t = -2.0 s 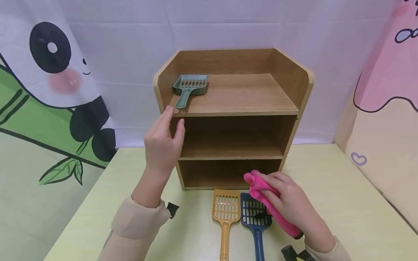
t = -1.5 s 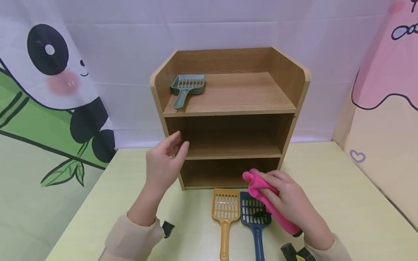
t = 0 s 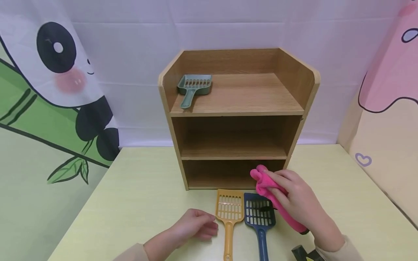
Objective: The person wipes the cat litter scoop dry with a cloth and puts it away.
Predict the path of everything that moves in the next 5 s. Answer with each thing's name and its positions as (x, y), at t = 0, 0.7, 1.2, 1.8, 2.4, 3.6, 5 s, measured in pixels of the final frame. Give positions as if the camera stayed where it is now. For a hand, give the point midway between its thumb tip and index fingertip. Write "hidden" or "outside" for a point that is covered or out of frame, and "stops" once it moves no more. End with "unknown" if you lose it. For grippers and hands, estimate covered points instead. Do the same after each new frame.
yellow litter scoop: (229, 216) (229, 216) (227, 214) (219, 210) (211, 205) (225, 201) (243, 219)
pink cloth with black trim: (274, 195) (278, 200) (279, 202) (281, 204) (280, 205) (272, 200) (246, 201)
left hand: (210, 219) (221, 226) (215, 221) (199, 212) (182, 195) (187, 187) (205, 193)
right hand: (261, 182) (265, 186) (266, 189) (267, 190) (267, 192) (263, 181) (233, 197)

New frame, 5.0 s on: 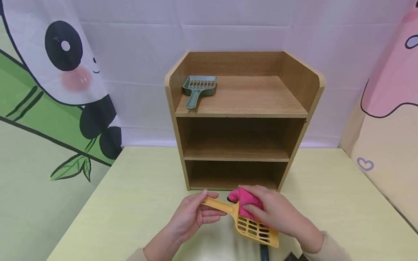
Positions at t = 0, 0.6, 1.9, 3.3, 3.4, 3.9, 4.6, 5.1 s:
yellow litter scoop: (245, 220) (246, 221) (241, 218) (238, 214) (238, 212) (237, 192) (244, 183) (250, 189)
pink cloth with black trim: (248, 202) (251, 206) (260, 207) (266, 206) (266, 205) (268, 206) (264, 195) (262, 200)
left hand: (208, 193) (219, 208) (217, 209) (212, 207) (212, 207) (214, 197) (227, 195) (238, 207)
right hand: (235, 198) (236, 201) (240, 199) (248, 195) (250, 192) (263, 178) (268, 171) (259, 183)

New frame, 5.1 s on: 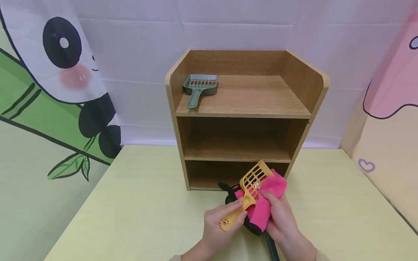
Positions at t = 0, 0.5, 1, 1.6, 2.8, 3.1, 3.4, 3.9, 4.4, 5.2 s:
yellow litter scoop: (251, 190) (252, 191) (252, 190) (251, 191) (245, 191) (242, 191) (245, 194) (248, 197) (241, 195) (241, 204)
pink cloth with black trim: (263, 201) (269, 197) (259, 205) (272, 196) (275, 192) (275, 192) (272, 198) (272, 210) (275, 197) (264, 201)
left hand: (239, 209) (236, 207) (237, 207) (235, 205) (226, 200) (219, 198) (218, 198) (219, 197) (216, 196) (218, 202)
right hand: (260, 184) (269, 180) (257, 190) (272, 180) (273, 173) (273, 172) (273, 176) (269, 182) (261, 181) (246, 197)

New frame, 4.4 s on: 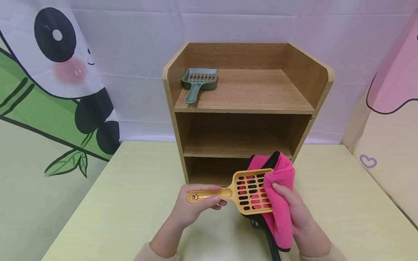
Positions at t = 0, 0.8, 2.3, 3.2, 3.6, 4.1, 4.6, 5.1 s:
yellow litter scoop: (242, 193) (241, 202) stops
pink cloth with black trim: (276, 194) (265, 199) (259, 201) (259, 201) (263, 195) (257, 202) (262, 197) (260, 199)
left hand: (216, 194) (218, 200) (223, 203) stops
right hand: (262, 178) (246, 195) (244, 205) (245, 204) (253, 200) (244, 206) (251, 202) (248, 205)

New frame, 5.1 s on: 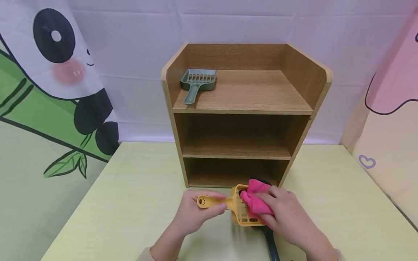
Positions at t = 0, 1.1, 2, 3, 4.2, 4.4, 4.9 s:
yellow litter scoop: (241, 205) (244, 222) (243, 220) (241, 187) (254, 191) (253, 190) (245, 182)
pink cloth with black trim: (259, 199) (260, 210) (262, 207) (267, 202) (262, 204) (265, 202) (282, 192)
left hand: (220, 202) (221, 213) (220, 211) (222, 200) (239, 212) (236, 210) (216, 196)
right hand: (247, 205) (243, 206) (245, 202) (268, 172) (262, 178) (263, 176) (284, 168)

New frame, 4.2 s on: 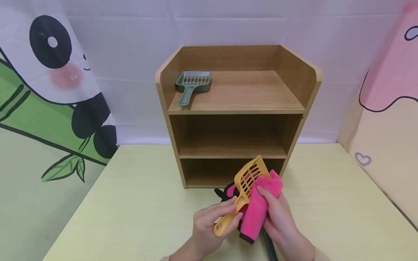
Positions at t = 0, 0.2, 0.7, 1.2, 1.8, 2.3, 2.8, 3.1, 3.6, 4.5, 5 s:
yellow litter scoop: (247, 190) (245, 189) (234, 180) (220, 124) (221, 98) (221, 99) (223, 91) (225, 88) (226, 86) stops
pink cloth with black trim: (257, 203) (260, 201) (277, 191) (272, 190) (269, 191) (268, 191) (268, 192) (268, 191) (270, 190) (287, 181) (299, 179)
left hand: (233, 211) (230, 209) (209, 196) (198, 140) (210, 108) (205, 124) (211, 113) (217, 109) (221, 105) (221, 121) (229, 166)
right hand: (257, 177) (259, 175) (278, 167) (276, 168) (273, 169) (272, 169) (271, 170) (272, 169) (274, 169) (293, 162) (305, 159)

